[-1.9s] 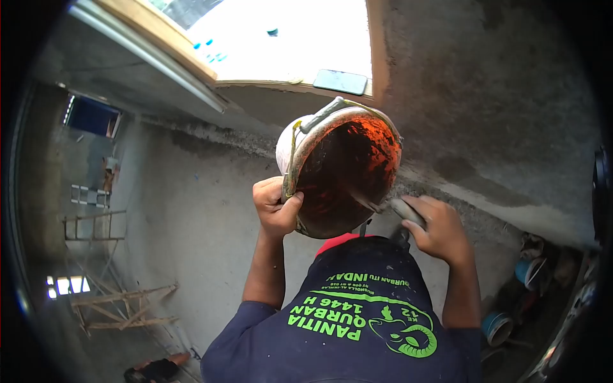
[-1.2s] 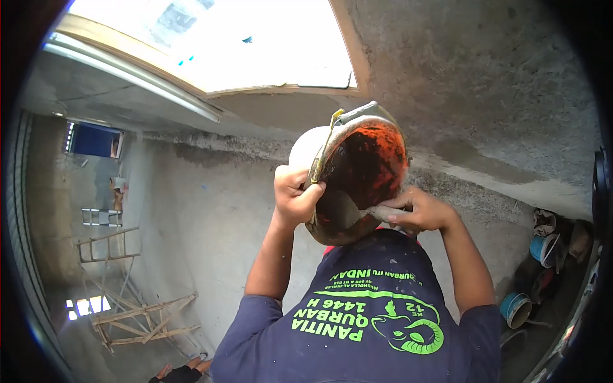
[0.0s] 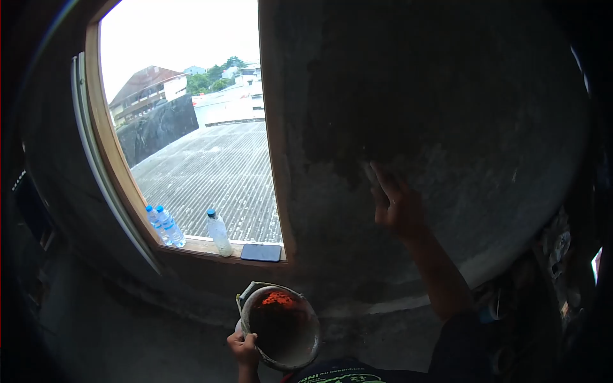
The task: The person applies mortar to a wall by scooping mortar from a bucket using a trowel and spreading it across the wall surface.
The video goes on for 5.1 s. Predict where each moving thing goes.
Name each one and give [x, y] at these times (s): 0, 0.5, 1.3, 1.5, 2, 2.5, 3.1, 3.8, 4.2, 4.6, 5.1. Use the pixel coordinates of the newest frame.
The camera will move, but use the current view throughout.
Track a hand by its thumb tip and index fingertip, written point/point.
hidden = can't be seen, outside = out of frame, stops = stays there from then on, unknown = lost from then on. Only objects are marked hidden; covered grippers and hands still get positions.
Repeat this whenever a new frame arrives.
orange mortar bucket: [279, 327] [271, 332] [267, 337] [268, 340] [266, 342] [268, 338] [277, 337] [290, 336] [292, 332] [292, 330] [286, 337]
pointed mortar trowel: [358, 153] [355, 139] [371, 165] [371, 107] [367, 192] [343, 245] [373, 222] [349, 344] [363, 360] [384, 331] [358, 366]
left hand: [253, 336]/[253, 342] [246, 342]/[245, 349] [245, 348]/[242, 356] [245, 350]/[242, 356] [240, 351]/[238, 358] [244, 351]/[242, 358] [251, 348]/[248, 355] [256, 347]/[258, 350] [261, 339]/[264, 348] [256, 337]/[260, 341] [264, 339]/[260, 347]
right hand: [377, 189]/[376, 163] [379, 169]/[377, 145] [391, 206]/[394, 183] [387, 146]/[390, 120] [380, 226]/[384, 205] [365, 274]/[365, 258] [378, 255]/[382, 237] [375, 358]/[357, 356] [383, 368]/[373, 370] [402, 343]/[402, 329] [389, 363]/[378, 360]

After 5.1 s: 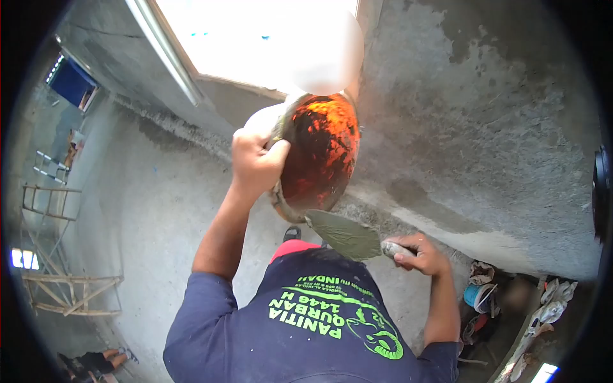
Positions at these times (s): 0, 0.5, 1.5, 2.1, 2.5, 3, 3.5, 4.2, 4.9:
orange mortar bucket: [306, 153] [285, 172] [274, 181] [274, 184] [275, 180] [277, 170] [278, 162] [270, 146] [256, 160]
pointed mortar trowel: [362, 241] [432, 155] [488, 104] [467, 87] [423, 157] [314, 210] [292, 191] [290, 179] [390, 88]
left hand: [279, 145]/[269, 155] [249, 171]/[243, 179] [239, 179]/[238, 185] [240, 181]/[235, 188] [241, 183]/[235, 190] [244, 190]/[231, 197] [240, 176]/[231, 175] [229, 156]/[225, 164] [226, 165]/[224, 169]
right hand: [396, 258]/[385, 248] [440, 195]/[436, 181] [475, 143]/[493, 132] [457, 128]/[473, 113] [414, 191]/[428, 177] [344, 238]/[344, 216] [305, 194]/[301, 189] [321, 195]/[303, 201] [404, 130]/[382, 111]

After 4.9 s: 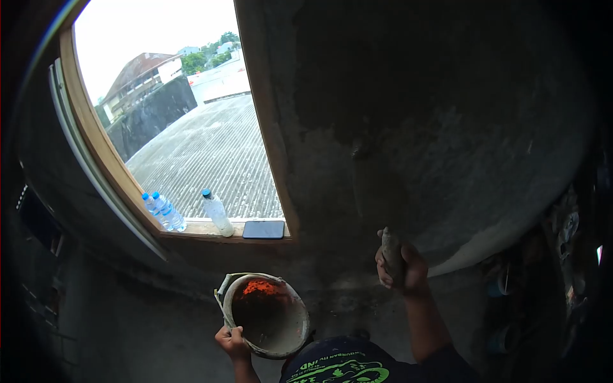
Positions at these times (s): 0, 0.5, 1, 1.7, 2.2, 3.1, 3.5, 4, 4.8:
orange mortar bucket: [265, 315] [263, 318] [258, 324] [260, 322] [262, 322] [263, 324] [266, 323] [266, 326] [275, 324]
pointed mortar trowel: [379, 209] [365, 153] [334, 150] [375, 117] [376, 116] [392, 176] [365, 152] [403, 124] [367, 188]
left hand: [238, 330]/[238, 335] [238, 334]/[239, 340] [233, 338]/[234, 346] [234, 335]/[234, 342] [237, 336]/[237, 342] [238, 338]/[238, 344] [240, 335]/[240, 343] [239, 337]/[240, 343] [249, 337]/[248, 344]
right hand: [410, 245]/[379, 234] [376, 210]/[388, 174] [355, 193]/[358, 162] [382, 170]/[389, 140] [388, 171]/[399, 140] [401, 213]/[408, 192] [380, 192]/[378, 166] [409, 170]/[420, 143] [386, 228]/[381, 205]

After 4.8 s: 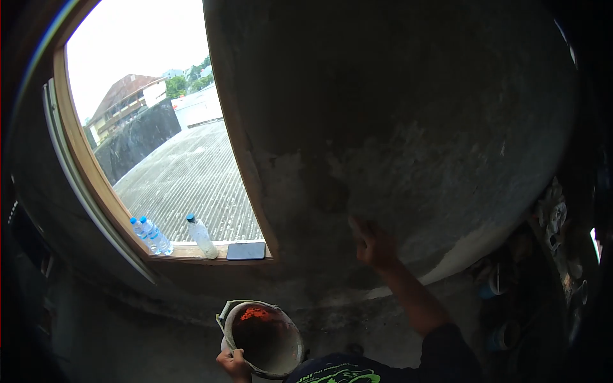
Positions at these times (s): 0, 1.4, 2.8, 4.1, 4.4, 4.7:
orange mortar bucket: [262, 339] [327, 317] [310, 323] [260, 332] [256, 336] [250, 338]
pointed mortar trowel: [337, 203] [386, 225] [320, 338] [331, 198] [332, 185] [333, 182]
left hand: [239, 352]/[238, 359] [298, 330]/[297, 337] [291, 345]/[281, 345] [237, 346]/[236, 352] [234, 352]/[235, 358] [231, 353]/[230, 361]
right hand: [360, 239]/[352, 217] [396, 254]/[398, 237] [326, 335]/[322, 333] [350, 237]/[354, 214] [347, 220]/[350, 200] [351, 220]/[353, 199]

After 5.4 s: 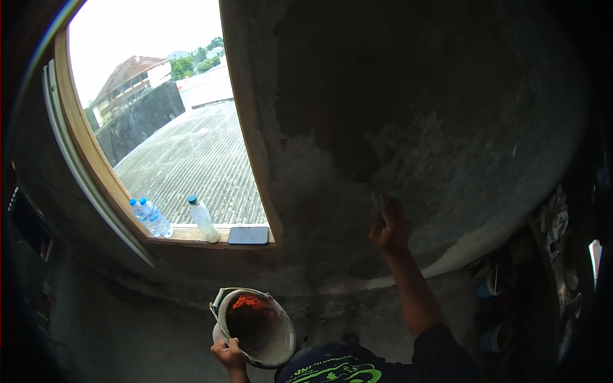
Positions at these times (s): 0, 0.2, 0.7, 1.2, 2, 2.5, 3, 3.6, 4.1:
orange mortar bucket: [256, 327] [255, 327] [257, 327] [254, 329] [255, 327] [251, 331] [258, 327] [260, 327] [269, 321]
pointed mortar trowel: [365, 176] [364, 208] [333, 208] [340, 215] [350, 142] [349, 176] [344, 205] [344, 210] [375, 287]
left hand: [233, 340]/[231, 349] [234, 340]/[232, 349] [235, 340]/[234, 348] [232, 343]/[232, 351] [230, 343]/[230, 349] [229, 344]/[229, 352] [232, 342]/[232, 347] [238, 343]/[237, 352] [246, 336]/[245, 344]
right hand: [376, 213]/[380, 194] [375, 241]/[379, 223] [354, 239]/[355, 220] [350, 245]/[351, 228] [354, 186]/[366, 164] [364, 215]/[371, 195] [368, 235]/[370, 218] [369, 241]/[366, 217] [377, 312]/[381, 312]

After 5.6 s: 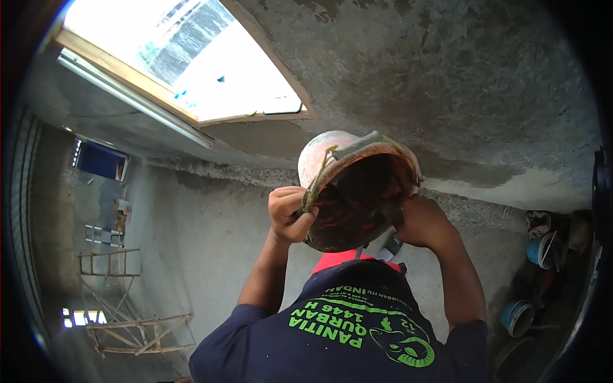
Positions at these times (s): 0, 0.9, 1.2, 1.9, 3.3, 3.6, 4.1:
orange mortar bucket: [358, 191] [254, 223] [247, 227] [254, 210] [243, 212] [256, 209] [260, 207]
pointed mortar trowel: [381, 209] [284, 240] [270, 254] [335, 191] outside outside outside
left hand: [313, 209]/[306, 207] [220, 235]/[215, 236] [213, 239]/[207, 237] [227, 220]/[225, 230] [224, 224]/[224, 221] [234, 223]/[234, 212] [238, 219]/[238, 220]
right hand: [399, 220]/[393, 215] [308, 256]/[306, 250] [282, 264]/[287, 253] [374, 243]/[345, 221] outside [301, 34]/outside [388, 29]/outside

